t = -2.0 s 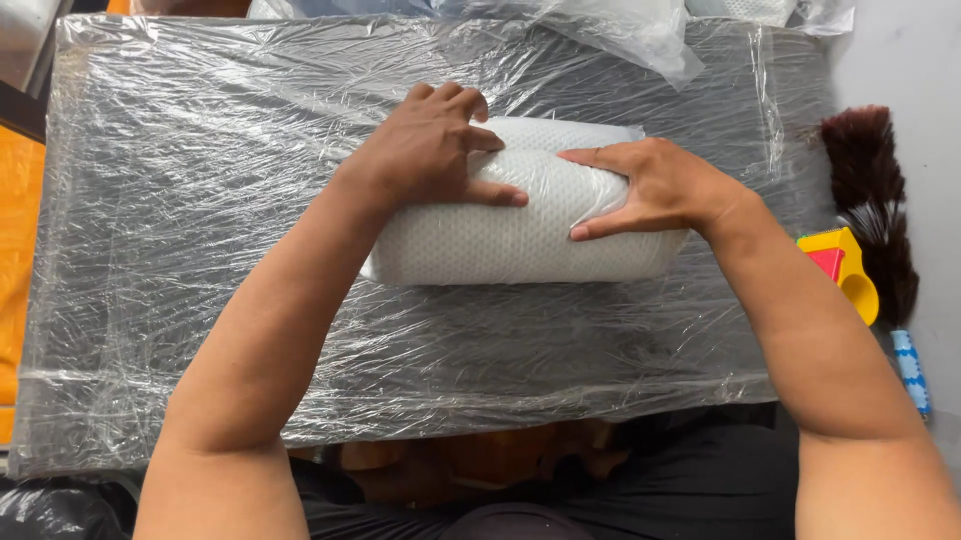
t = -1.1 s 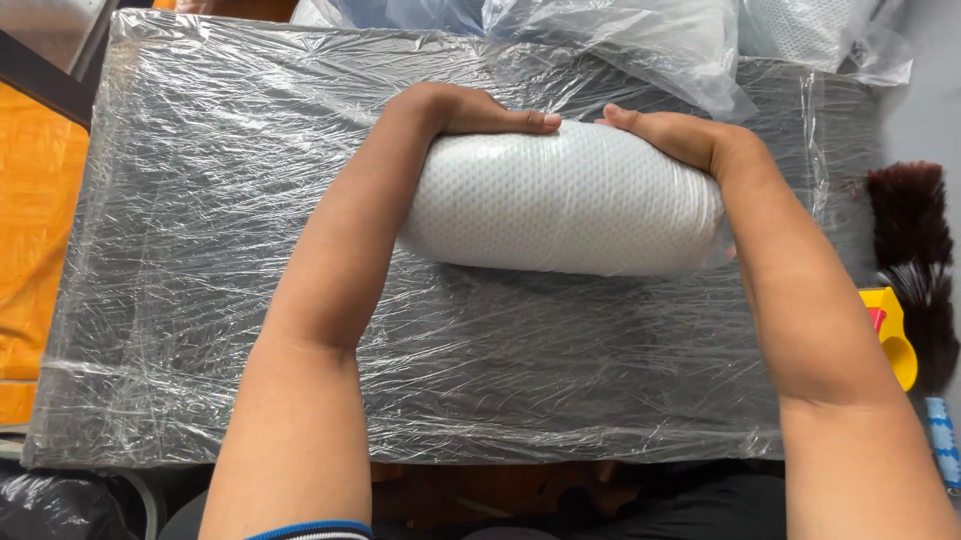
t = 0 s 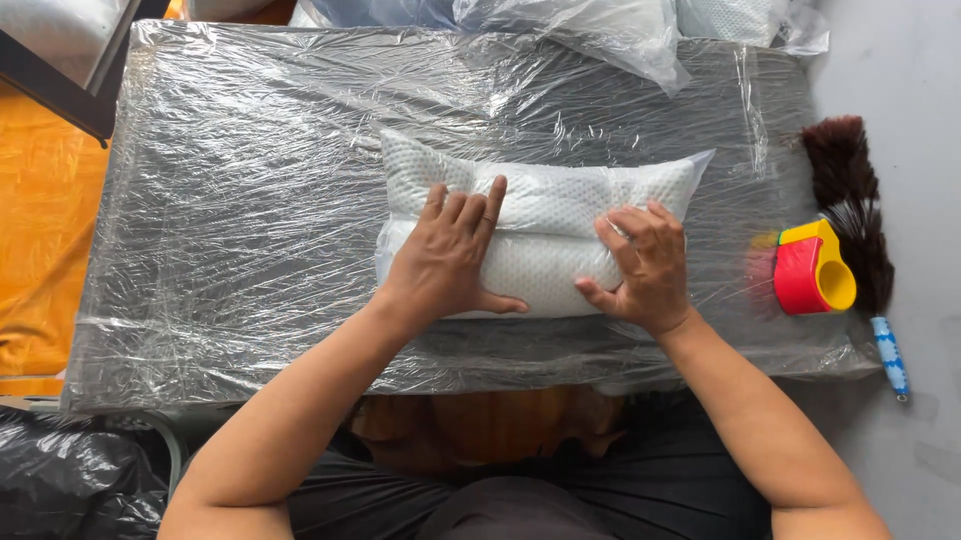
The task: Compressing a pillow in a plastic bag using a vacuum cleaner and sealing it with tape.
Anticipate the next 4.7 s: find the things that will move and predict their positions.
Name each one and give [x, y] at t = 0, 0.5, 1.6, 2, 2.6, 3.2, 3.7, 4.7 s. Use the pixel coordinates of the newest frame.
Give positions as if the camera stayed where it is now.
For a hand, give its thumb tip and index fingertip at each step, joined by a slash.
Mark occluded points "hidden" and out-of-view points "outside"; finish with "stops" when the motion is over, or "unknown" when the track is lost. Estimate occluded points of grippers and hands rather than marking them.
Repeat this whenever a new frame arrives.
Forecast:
white pillow in clear plastic bag: [538, 237] [541, 258] [547, 258] [554, 236] [546, 247] [550, 245] [548, 248] [557, 248]
left hand: [520, 317]/[503, 178] [509, 340]/[495, 237] [528, 334]/[526, 250] [514, 288]/[537, 259] [521, 328]/[547, 244] [535, 294]/[564, 270] [534, 315]/[577, 279] [537, 289]/[575, 275]
right hand: [568, 286]/[594, 219] [564, 328]/[597, 253] [573, 326]/[602, 246] [574, 303]/[608, 256] [579, 309]/[601, 271] [595, 297]/[601, 277] [593, 296]/[599, 275] [684, 311]/[715, 276]

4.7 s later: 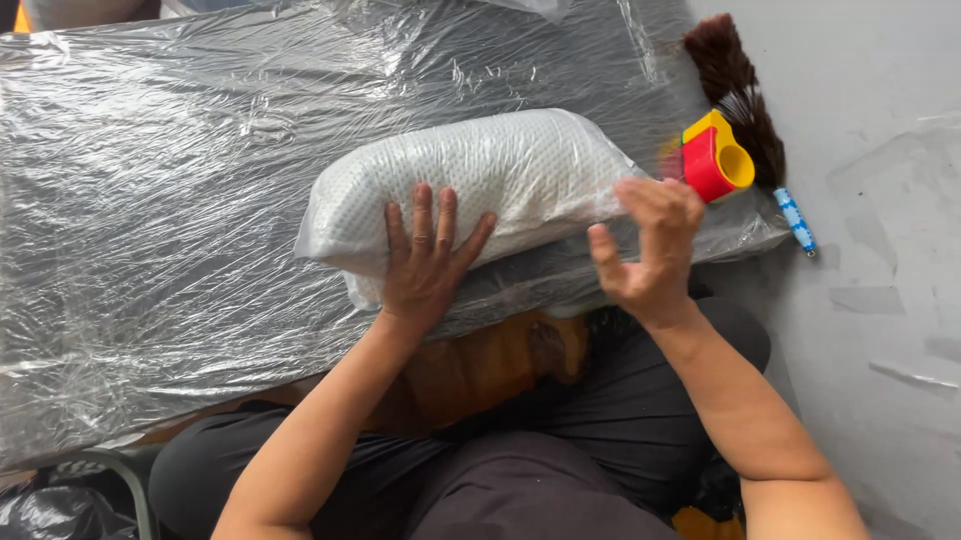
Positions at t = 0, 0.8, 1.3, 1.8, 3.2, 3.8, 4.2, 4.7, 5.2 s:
white pillow in clear plastic bag: [473, 191] [477, 184] [476, 191] [471, 196] [462, 203] [456, 206] [465, 199] [465, 184] [474, 169]
red and yellow tape dispenser: [715, 158] [753, 135] [756, 60] [621, 90] [485, 201] [485, 199] [459, 209] [476, 253] [516, 314]
left hand: [465, 236]/[495, 211] [450, 229]/[494, 208] [442, 234]/[493, 212] [442, 235]/[490, 213] [456, 235]/[484, 212] [438, 242]/[448, 200] [435, 229]/[440, 184] [441, 207]/[436, 161] [458, 228]/[440, 143]
right hand: [596, 219]/[615, 180] [790, 106]/[777, 114] [835, 14]/[798, 21] [687, 32]/[650, 47] [530, 152]/[527, 174] [523, 161]/[521, 185] [484, 194]/[490, 216] [510, 265]/[512, 265] [540, 345]/[538, 337]

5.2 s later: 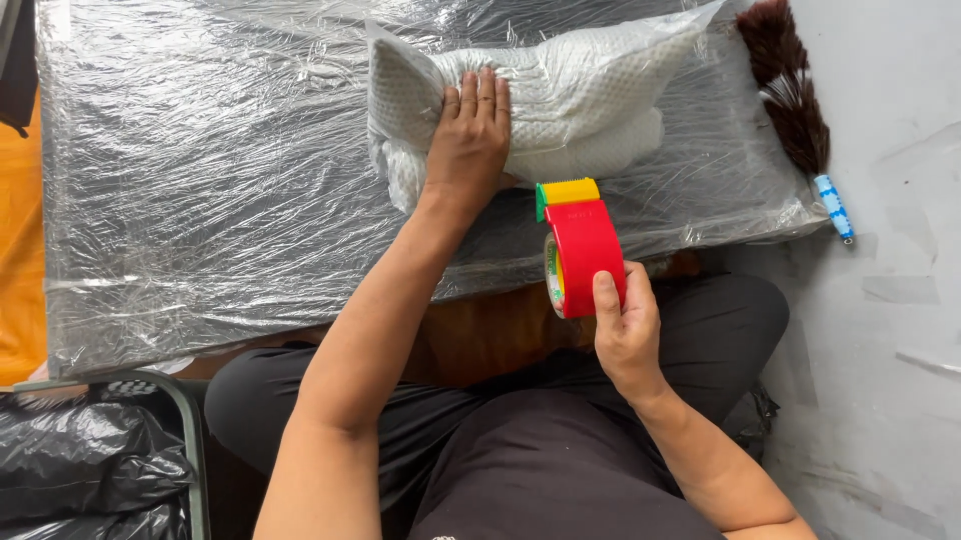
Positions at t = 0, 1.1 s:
white pillow in clear plastic bag: [529, 114] [564, 194]
red and yellow tape dispenser: [581, 249] [604, 370]
left hand: [504, 176]/[499, 82] [525, 220]/[540, 173]
right hand: [599, 285]/[594, 280] [629, 399]/[613, 388]

